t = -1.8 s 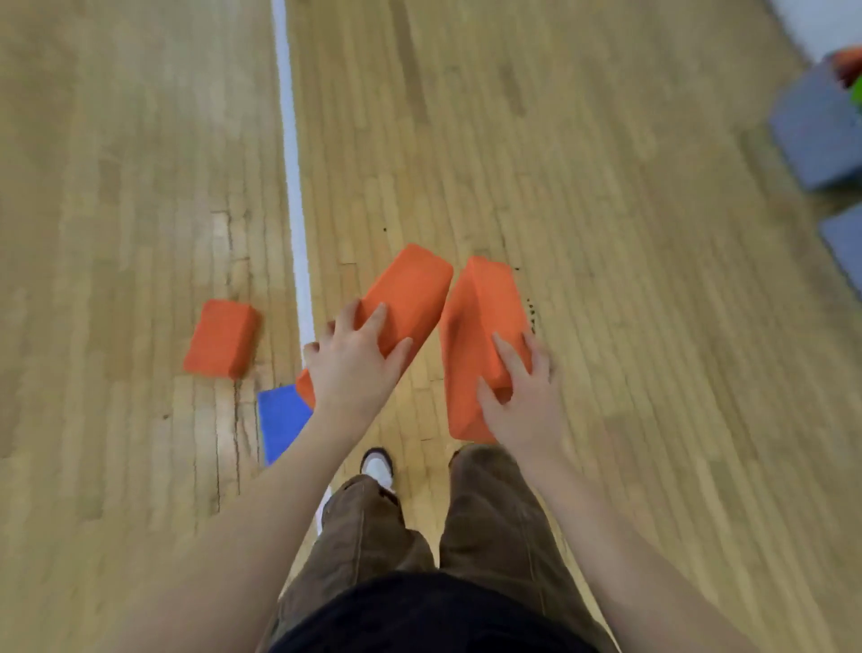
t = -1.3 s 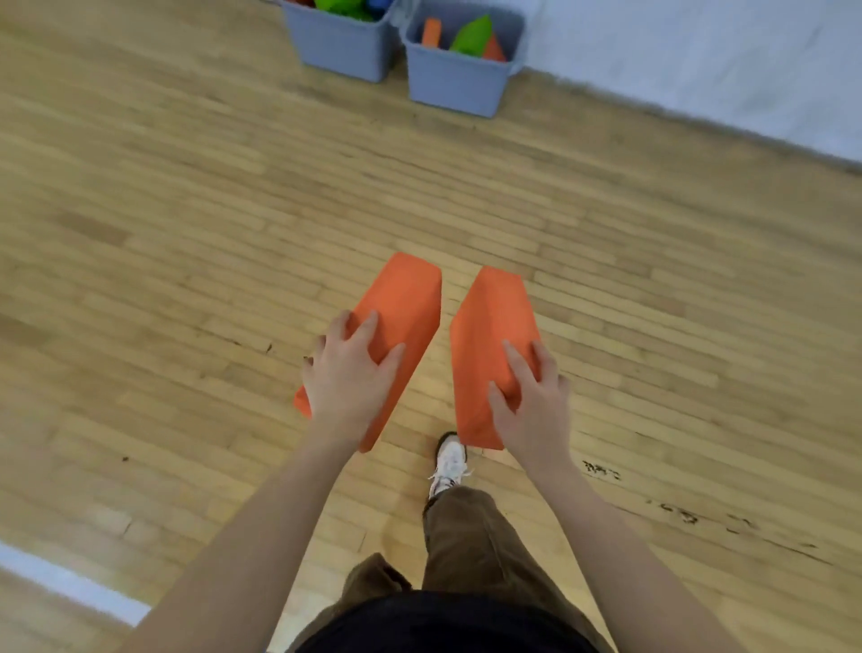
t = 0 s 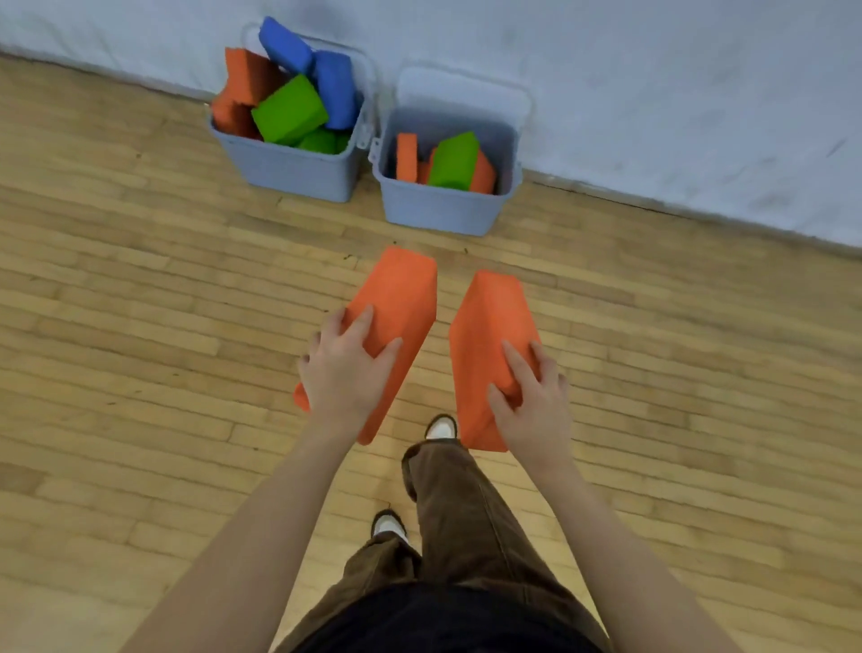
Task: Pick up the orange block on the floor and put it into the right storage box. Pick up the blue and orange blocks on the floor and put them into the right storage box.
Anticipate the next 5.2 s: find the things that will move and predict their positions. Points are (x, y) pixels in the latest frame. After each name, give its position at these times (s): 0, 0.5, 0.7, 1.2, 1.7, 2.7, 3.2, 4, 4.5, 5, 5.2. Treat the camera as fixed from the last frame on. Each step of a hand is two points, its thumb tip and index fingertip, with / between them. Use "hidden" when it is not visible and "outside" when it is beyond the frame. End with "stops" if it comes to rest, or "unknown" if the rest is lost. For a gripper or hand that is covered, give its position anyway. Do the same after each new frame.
orange foam block: (377, 334) (395, 99) (361, 45) outside (434, 69) (434, 124) (434, 124) hidden hidden hidden hidden
orange foam block: (493, 358) (486, 136) (441, 69) (439, 18) (499, 98) (505, 128) (505, 128) hidden hidden hidden hidden
left hand: (398, 335)/(367, 304) (409, 98)/(389, 79) (372, 47)/(353, 32) outside (443, 69)/(431, 64) (415, 34)/(409, 41) (366, 76)/(358, 89) (570, 401)/(563, 409) outside outside outside
right hand: (492, 384)/(506, 341) (479, 140)/(494, 107) (434, 66)/(445, 41) (423, 4)/outside (486, 97)/(491, 84) (459, 36)/(456, 38) (416, 65)/(409, 73) (416, 367)/(408, 380) (388, 611)/(382, 612) outside outside

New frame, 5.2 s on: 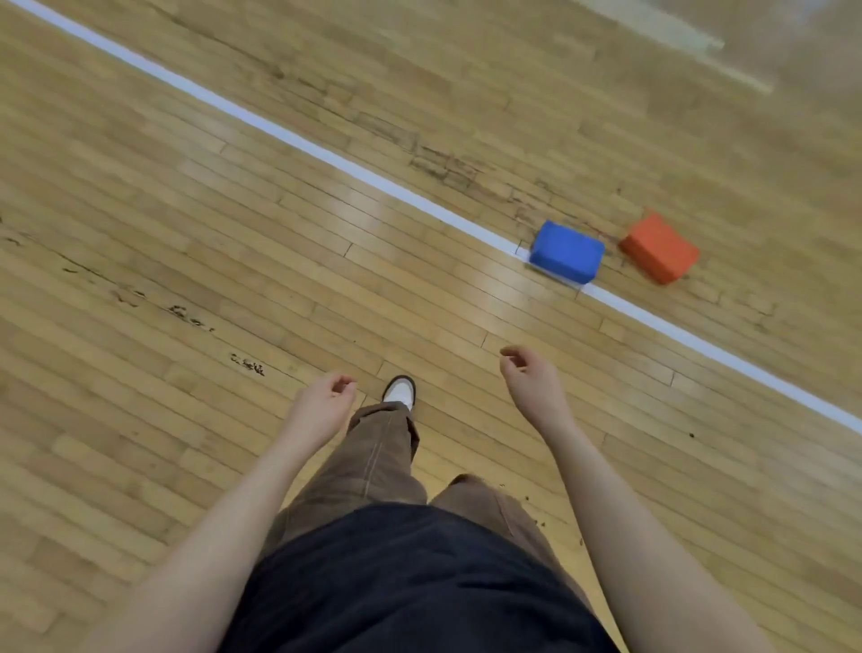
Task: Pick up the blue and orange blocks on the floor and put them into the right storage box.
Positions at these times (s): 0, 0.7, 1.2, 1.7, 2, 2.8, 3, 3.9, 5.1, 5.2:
blue foam block: (566, 252) (566, 252) (566, 252) (566, 252) (567, 248) (580, 223) (592, 216) (610, 209) (653, 130) (679, 111)
orange foam block: (659, 248) (659, 248) (659, 248) (659, 248) (659, 248) (659, 248) (659, 248) (651, 246) (678, 186) (706, 171)
left hand: (354, 380)/(353, 377) (644, 144)/(634, 149) (683, 117)/(680, 111) (593, 223)/(593, 212) (568, 262)/(573, 230) (581, 231)/(592, 210) (598, 221)/(597, 211) (620, 212)/(618, 196) (667, 130)/(663, 118) (698, 109)/(693, 98)
right hand: (507, 355)/(502, 347) (720, 221)/(710, 224) (710, 154)/(712, 148) (602, 240)/(608, 230) (573, 265)/(588, 242) (601, 219)/(606, 214) (622, 218)/(634, 209) (629, 227)/(639, 217) (687, 140)/(711, 129) (724, 116)/(751, 107)

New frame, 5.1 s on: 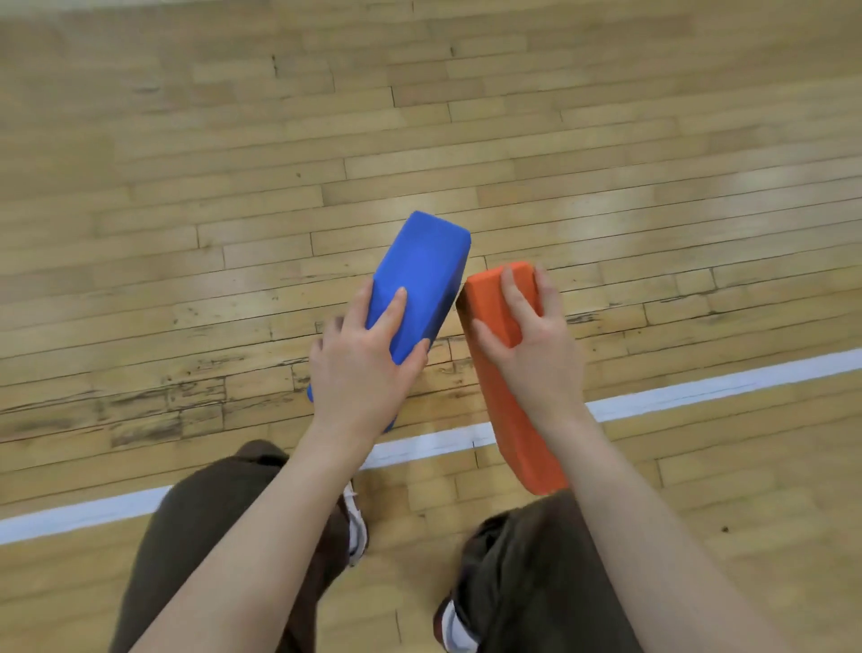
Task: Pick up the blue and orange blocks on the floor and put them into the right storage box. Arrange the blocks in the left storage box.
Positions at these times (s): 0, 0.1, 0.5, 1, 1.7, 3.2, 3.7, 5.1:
blue foam block: (401, 310) (418, 302) hidden hidden hidden hidden hidden outside
orange foam block: (519, 377) (562, 389) outside hidden hidden hidden hidden outside
left hand: (421, 345)/(400, 300) (446, 346)/(420, 291) unknown
right hand: (475, 320)/(506, 265) (519, 306)/(564, 239) outside unknown

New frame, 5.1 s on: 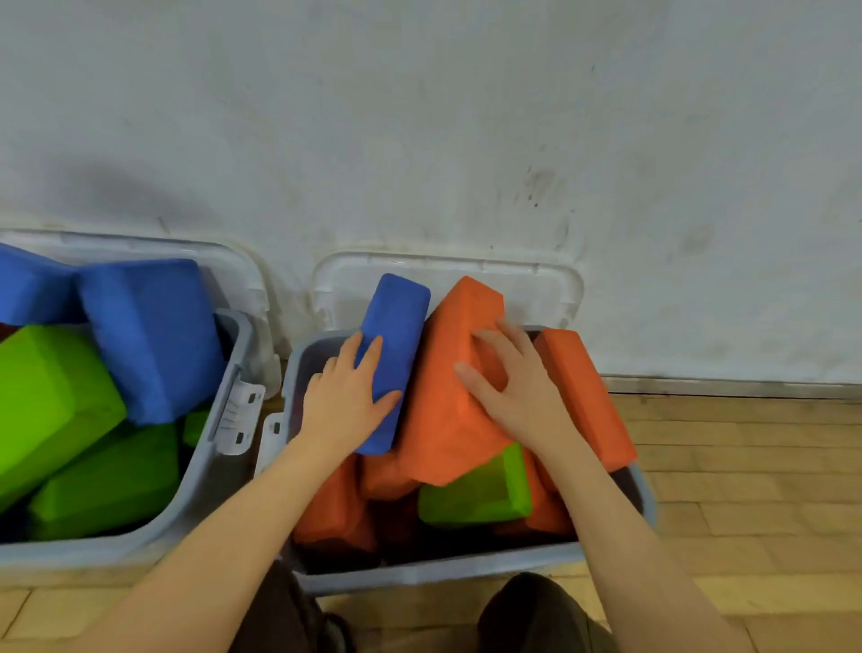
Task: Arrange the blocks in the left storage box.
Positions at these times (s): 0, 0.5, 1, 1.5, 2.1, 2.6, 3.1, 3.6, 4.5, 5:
orange foam block: (385, 477) (385, 477) (385, 477) (385, 477) (385, 477) (385, 477) (385, 477) (385, 477) (385, 477) (410, 399)
blue foam block: (384, 361) (395, 367) (321, 345) (276, 342) (337, 339) stops
orange foam block: (455, 384) (480, 400) (443, 391) (401, 339) (345, 309) (269, 308) (259, 305) (220, 312) (253, 348) (253, 348)
green foam block: (478, 490) (478, 490) (478, 490) (478, 490) (478, 490) (478, 490) (478, 490) (478, 490) (478, 490) (475, 422)
left hand: (398, 386)/(375, 328) (396, 408)/(361, 365) (322, 395)/(299, 344) (280, 384)/(271, 348) (326, 374)/(301, 312) (280, 383)/(240, 321) (234, 383)/(218, 362) (209, 377)/(183, 328) (439, 470)/(428, 408) (430, 457)/(427, 413)
right hand: (460, 360)/(472, 325) (470, 441)/(486, 379) (426, 426)/(448, 378) (393, 377)/(412, 346) (354, 359)/(378, 320) (322, 344)/(321, 315) (308, 347)/(304, 322) (280, 353)/(276, 328) (469, 492)/(487, 425) (474, 487)/(481, 419)

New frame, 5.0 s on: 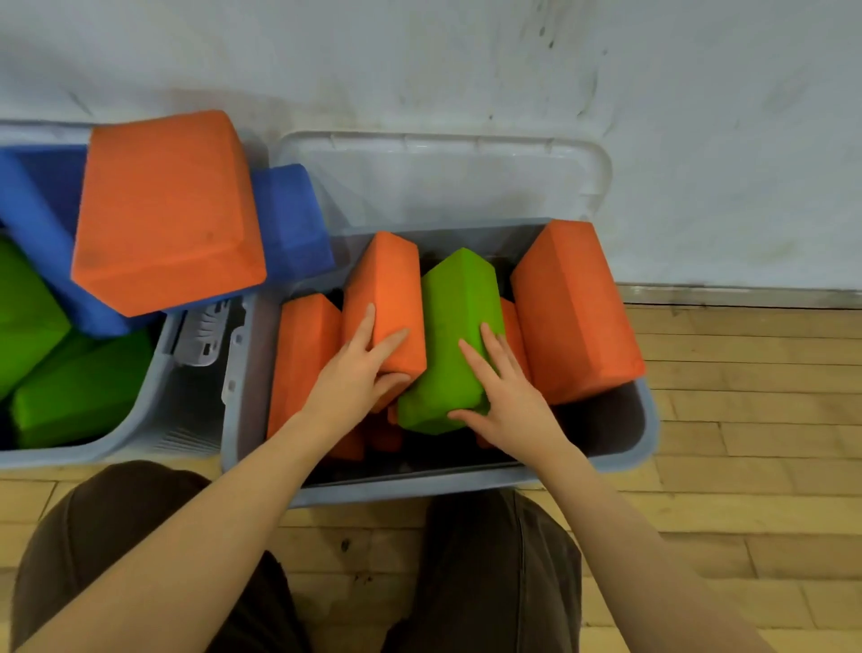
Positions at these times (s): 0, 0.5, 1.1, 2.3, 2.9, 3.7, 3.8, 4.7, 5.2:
orange foam block: (385, 312) (412, 206) outside (0, 45) (60, 130) stops
green foam block: (454, 339) (496, 276) (133, 118) (155, 225) (139, 216) stops
orange foam block: (306, 366) (306, 366) (306, 366) (306, 366) (337, 379) (366, 348) (372, 343) (420, 321) (405, 347)
left hand: (404, 377)/(401, 329) (438, 311)/(445, 255) outside (66, 182)/outside (314, 376)/(312, 333) (364, 406)/(360, 364) (369, 403)/(362, 359) (398, 369)/(352, 330) (381, 407)/(367, 363)
right hand: (449, 410)/(461, 336) (480, 336)/(501, 271) (123, 174)/(120, 64) (118, 137)/(69, 28) (373, 339)/(382, 305) (398, 375)/(407, 321) (409, 348)/(412, 305) (422, 339)/(434, 301) (423, 377)/(420, 320)

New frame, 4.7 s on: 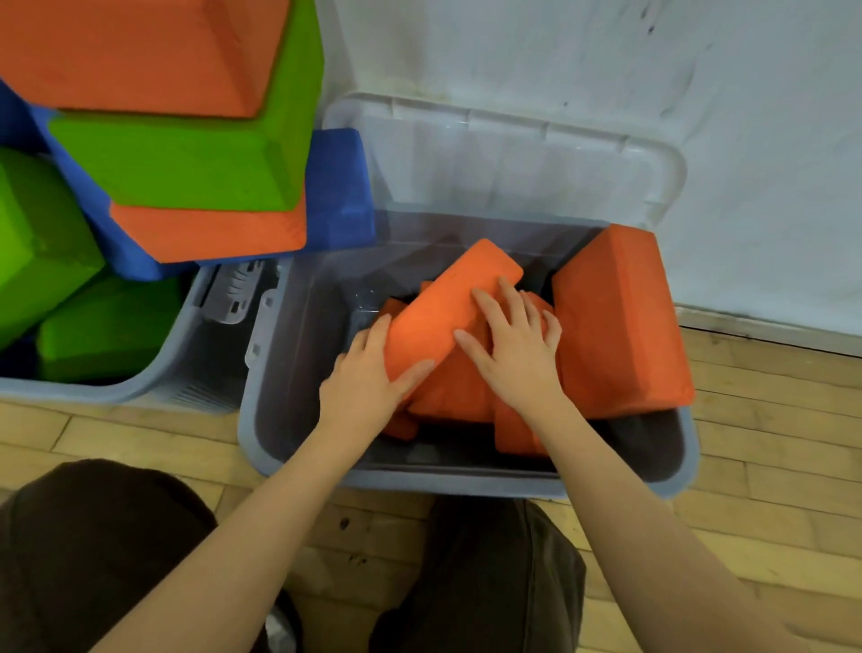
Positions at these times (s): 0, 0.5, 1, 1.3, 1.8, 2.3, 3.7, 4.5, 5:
orange foam block: (451, 310) (427, 340) (424, 321) (492, 245) outside outside hidden hidden hidden
orange foam block: (458, 384) (458, 384) (458, 384) (458, 384) (458, 384) (458, 384) (454, 341) (457, 332) (457, 330)
orange foam block: (400, 420) (400, 420) (400, 420) (400, 420) (400, 420) (400, 420) (388, 361) (401, 361) (400, 357)
left hand: (431, 358)/(387, 310) (405, 394)/(397, 346) (399, 336)/(384, 318) (453, 284)/(437, 249) outside outside (382, 364)/(374, 338) (394, 380)/(389, 335) (397, 379)/(377, 334)
right hand: (460, 330)/(476, 292) (452, 369)/(458, 310) (460, 334)/(464, 316) (538, 296)/(547, 269) outside outside (416, 423)/(401, 354) (432, 411)/(420, 354) (432, 409)/(422, 350)

